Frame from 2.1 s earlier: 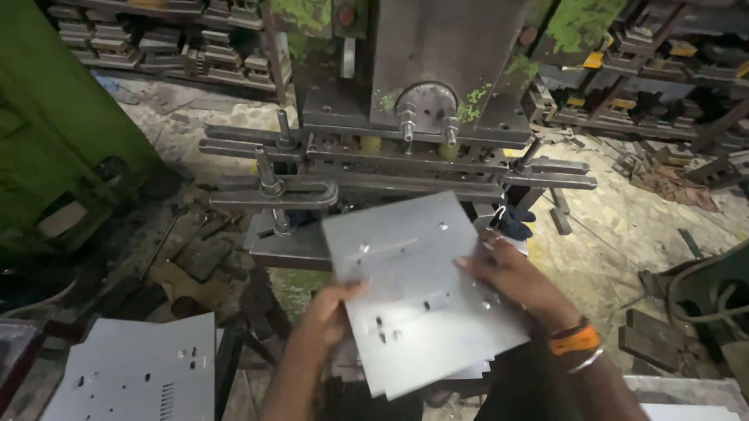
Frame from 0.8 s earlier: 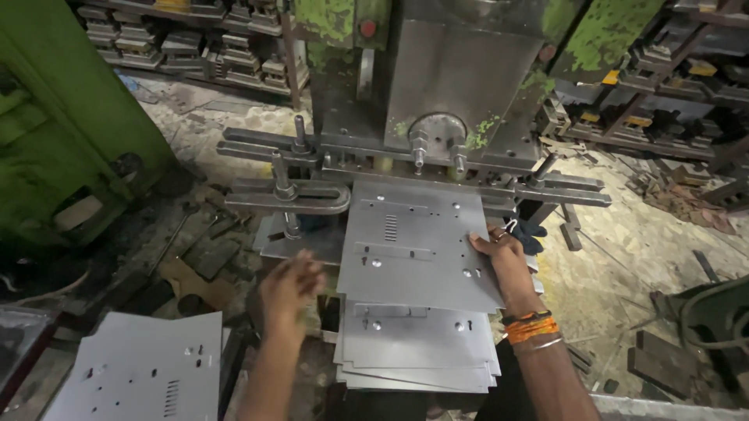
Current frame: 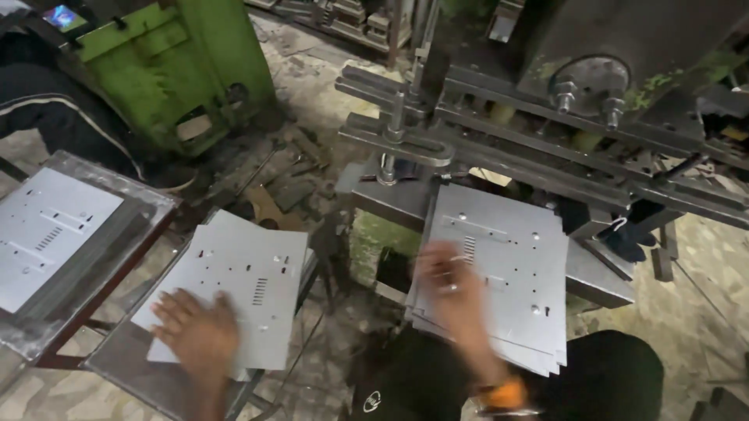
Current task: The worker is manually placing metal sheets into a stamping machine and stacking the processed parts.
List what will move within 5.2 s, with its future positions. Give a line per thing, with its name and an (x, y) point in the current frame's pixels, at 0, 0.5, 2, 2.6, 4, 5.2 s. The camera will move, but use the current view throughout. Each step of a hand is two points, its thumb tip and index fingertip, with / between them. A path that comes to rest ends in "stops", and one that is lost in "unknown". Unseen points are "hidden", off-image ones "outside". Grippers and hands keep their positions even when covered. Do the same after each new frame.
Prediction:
punched grey metal sheet: (234, 298) (299, 301) (534, 224) (534, 227) (534, 228) (508, 265)
left hand: (217, 297)/(169, 292) (250, 293)/(227, 298) (469, 208)/(470, 207) (463, 206)/(476, 212) (478, 187)/(496, 199) (382, 217)/(416, 206)
right hand: (437, 275)/(434, 253) (341, 325)/(334, 307) (585, 248)/(578, 249) (582, 252)/(583, 249) (593, 246)/(579, 236) (570, 274)/(565, 262)

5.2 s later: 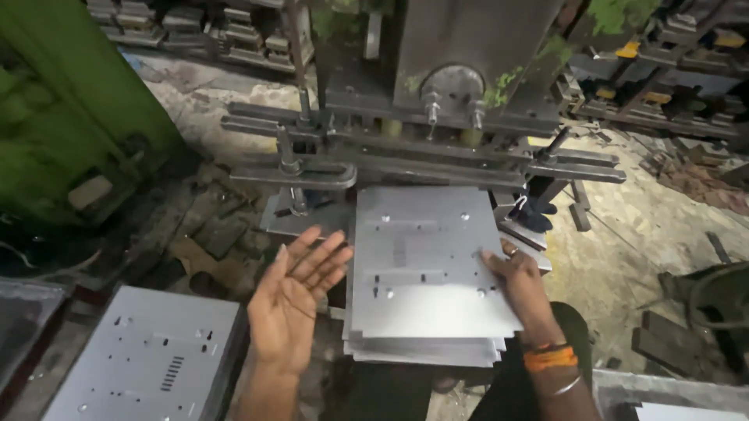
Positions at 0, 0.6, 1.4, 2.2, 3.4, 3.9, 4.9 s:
punched grey metal sheet: (431, 260) (424, 285) stops
punched grey metal sheet: (152, 360) (152, 360) (152, 360) (152, 360) (154, 369) (167, 367) (236, 346)
left hand: (278, 253)/(316, 232) (331, 271)/(367, 246) (366, 318)/(368, 263) (141, 343)/(113, 345) (116, 377)/(44, 406) (144, 376)/(71, 406) (178, 371)/(178, 352)
right hand: (483, 255)/(479, 243) (395, 274)/(399, 247) (377, 244)/(375, 229) (246, 362)/(240, 360) outside outside/(190, 420) (304, 379)/(305, 347)

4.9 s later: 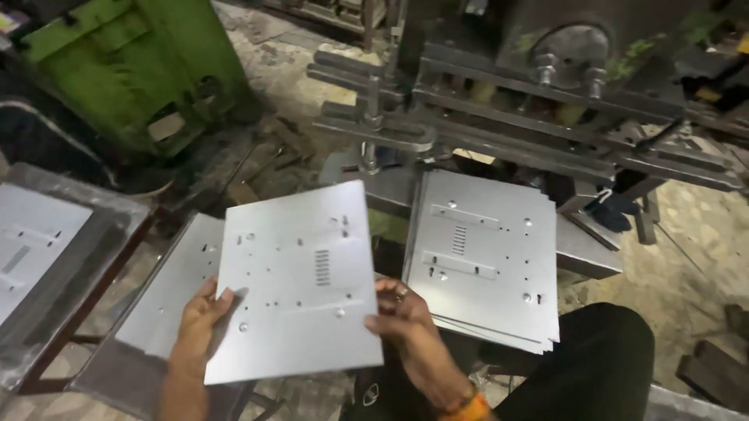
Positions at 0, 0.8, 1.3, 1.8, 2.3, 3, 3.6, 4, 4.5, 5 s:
punched grey metal sheet: (298, 281) (418, 284) (518, 230) (521, 186) (517, 185) (522, 189) (528, 274) (530, 243) (533, 180) (524, 175)
left hand: (241, 294)/(240, 278) (335, 268)/(338, 249) (435, 217)/(431, 203) (462, 167)/(460, 159) (454, 167)/(455, 163) (445, 165)/(468, 177) (404, 233)/(464, 260) (461, 261)/(471, 244) (465, 184)/(475, 190) (453, 169)/(467, 176)
right hand: (367, 320)/(367, 291) (489, 306)/(474, 295) (580, 250)/(565, 243) (581, 201)/(565, 206) (573, 198)/(561, 210) (563, 203)/(576, 195) (485, 254)/(478, 178) (555, 232)/(575, 205) (584, 197)/(570, 190) (565, 194)/(556, 193)

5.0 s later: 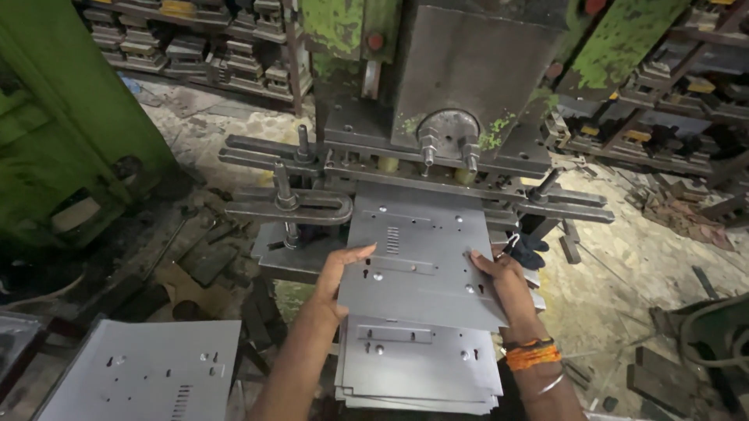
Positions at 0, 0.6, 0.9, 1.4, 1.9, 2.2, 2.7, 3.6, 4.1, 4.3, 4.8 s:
punched grey metal sheet: (424, 251) (422, 256) (420, 259) (395, 334) stops
punched grey metal sheet: (157, 388) (157, 388) (157, 388) (157, 388) (151, 420) (192, 394) (404, 312) (416, 266) (417, 281) (425, 320) (419, 348)
left hand: (369, 245)/(385, 249) (327, 270)/(329, 272) (320, 280)/(319, 286) (228, 304)/(227, 313) (159, 414)/(103, 408) (144, 401)/(113, 402) (353, 310)/(357, 298) (365, 249)/(367, 258) (350, 265)/(367, 269) (311, 290)/(375, 297) (355, 357)/(372, 338)
right hand: (475, 255)/(469, 253) (474, 254)/(472, 262) (470, 257)/(467, 253) (445, 290)/(459, 270) outside/(216, 420) (249, 415)/(243, 405) (464, 315)/(463, 294) (471, 263)/(466, 263) (461, 278)/(479, 277) (463, 279)/(463, 259) (408, 308)/(409, 259)

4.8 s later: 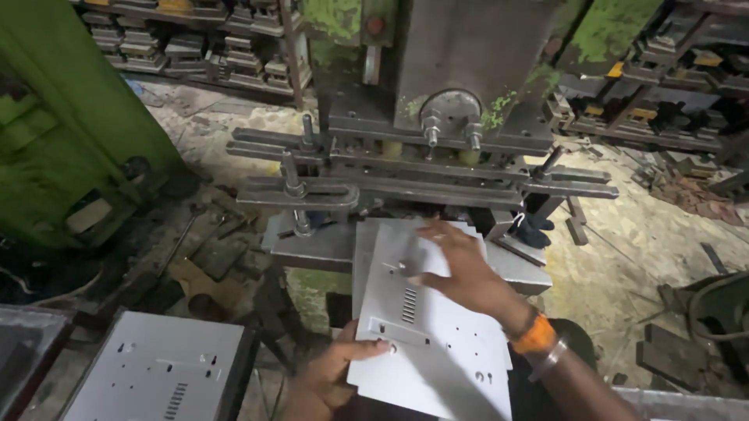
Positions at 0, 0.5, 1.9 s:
punched grey metal sheet: (431, 322) (435, 245) (430, 263)
left hand: (368, 337)/(384, 318) (384, 300)/(383, 276) (358, 273)/(352, 258)
right hand: (418, 286)/(417, 238) (500, 246)/(497, 231) (492, 261)/(496, 243)

